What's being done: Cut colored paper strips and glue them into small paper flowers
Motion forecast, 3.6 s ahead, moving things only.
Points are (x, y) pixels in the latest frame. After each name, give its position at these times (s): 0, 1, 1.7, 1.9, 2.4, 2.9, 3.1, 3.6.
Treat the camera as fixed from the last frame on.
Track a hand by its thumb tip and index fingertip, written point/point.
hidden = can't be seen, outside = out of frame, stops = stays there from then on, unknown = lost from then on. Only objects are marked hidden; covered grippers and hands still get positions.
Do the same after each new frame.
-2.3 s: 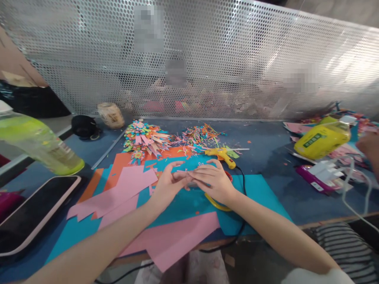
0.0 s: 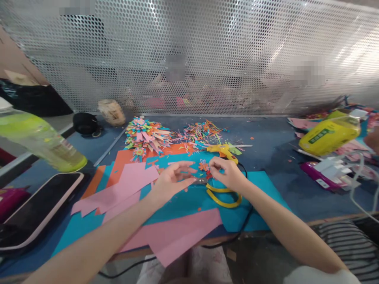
small pink paper strip: (196, 180) (197, 179) (194, 185) (191, 183) (195, 179) (185, 167) (180, 163) (181, 162)
left hand: (195, 178)/(193, 163) (199, 181)/(195, 167) (201, 188)/(199, 171) (199, 187)/(194, 166) (192, 175)/(187, 161) (183, 165)/(185, 159) (179, 160)/(180, 159) (179, 161)/(182, 162)
right hand: (213, 168)/(213, 172) (202, 184)/(194, 182) (203, 188)/(194, 187) (200, 191)/(191, 184) (202, 183)/(197, 184) (192, 201)/(182, 197) (184, 200)/(172, 194) (218, 224)/(204, 218)

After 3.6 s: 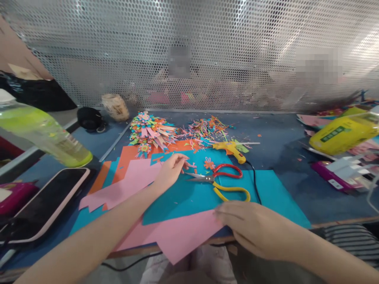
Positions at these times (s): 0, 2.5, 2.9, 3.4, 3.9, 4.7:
small pink paper strip: (187, 159) (207, 164) (200, 160) (198, 160) (190, 160) (194, 165)
left hand: (186, 158)/(188, 159) (207, 184)/(210, 167) (199, 163)/(201, 164) (195, 163)/(199, 159) (189, 162)/(192, 163) unknown

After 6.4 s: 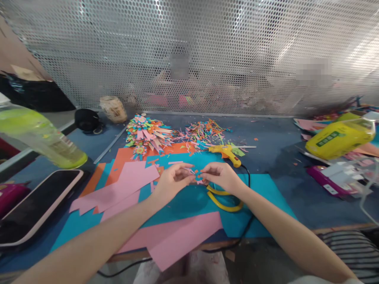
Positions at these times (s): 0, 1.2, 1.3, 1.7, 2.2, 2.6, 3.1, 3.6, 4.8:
small teal, orange and pink paper flower: (199, 177) (200, 179) (200, 179) (198, 178) (199, 177) (195, 169) (189, 163) (187, 163) (179, 155)
left hand: (196, 178)/(193, 168) (196, 181)/(195, 171) (195, 180)/(194, 170) (196, 179)/(194, 171) (195, 178)/(192, 171) (191, 172)/(186, 165) (186, 166)/(181, 162) (182, 166)/(178, 160) (175, 159)/(170, 154)
right hand: (200, 176)/(202, 175) (205, 172)/(202, 176) (205, 171)/(202, 174) (201, 178)/(202, 174) (205, 171)/(203, 171) (196, 179)/(194, 176) (191, 181)/(193, 180) (192, 181)/(191, 176) (201, 189)/(191, 186)

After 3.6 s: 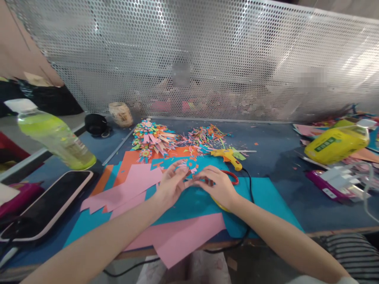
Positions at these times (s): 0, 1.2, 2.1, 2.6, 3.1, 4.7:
small teal, orange and pink paper flower: (191, 166) (184, 158) stops
left hand: (187, 168)/(183, 163) (180, 162)/(175, 157) stops
right hand: (197, 183)/(195, 178) (204, 190)/(195, 188) (207, 188)/(196, 178) (208, 192)/(196, 186) (206, 193)/(194, 189) unknown

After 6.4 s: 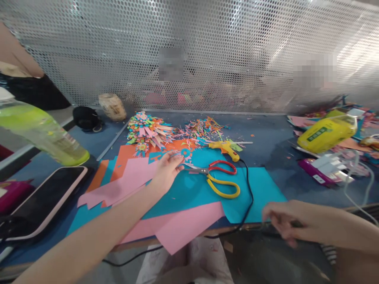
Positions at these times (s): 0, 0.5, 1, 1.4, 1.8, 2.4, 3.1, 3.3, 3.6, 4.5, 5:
small teal, orange and pink paper flower: (186, 155) (188, 156) (193, 160) (196, 163) stops
left hand: (184, 156)/(179, 153) (186, 158)/(180, 154) (188, 157)/(186, 157) (193, 165)/(187, 155) (193, 164)/(187, 156) (195, 168)/(190, 154) (193, 166)/(187, 157) (192, 163)/(188, 156) (192, 164)/(188, 155) (193, 167)/(189, 156) (193, 167)/(188, 153)
right hand: (290, 235)/(274, 219) (241, 183)/(229, 171) (196, 161)/(201, 164) (197, 164)/(200, 168) (199, 163)/(202, 171) (198, 164)/(200, 170) (197, 169)/(199, 173) (198, 168)/(200, 173) (200, 163)/(200, 172) stops

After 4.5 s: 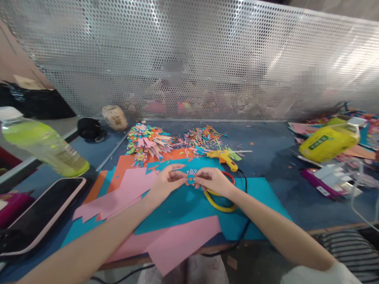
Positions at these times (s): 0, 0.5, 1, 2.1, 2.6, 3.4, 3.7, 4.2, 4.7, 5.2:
small teal, orange and pink paper flower: (191, 178) (192, 176) (191, 178) (200, 166) (199, 167) (192, 177) stops
left hand: (188, 179)/(185, 167) (188, 179)/(184, 164) (188, 180)/(184, 165) (161, 163)/(165, 153) (161, 163)/(165, 155) (190, 182)/(188, 168) (189, 182)/(189, 168) (190, 183)/(188, 167) (192, 186)/(190, 169) (183, 179)/(184, 166)
right hand: (194, 180)/(195, 182) (195, 178)/(196, 181) (194, 179)/(194, 176) (201, 169)/(204, 167) (201, 170)/(202, 166) (194, 178)/(197, 175) (194, 180)/(198, 177) (194, 180)/(198, 177) (194, 183)/(196, 181) (196, 179)/(198, 176)

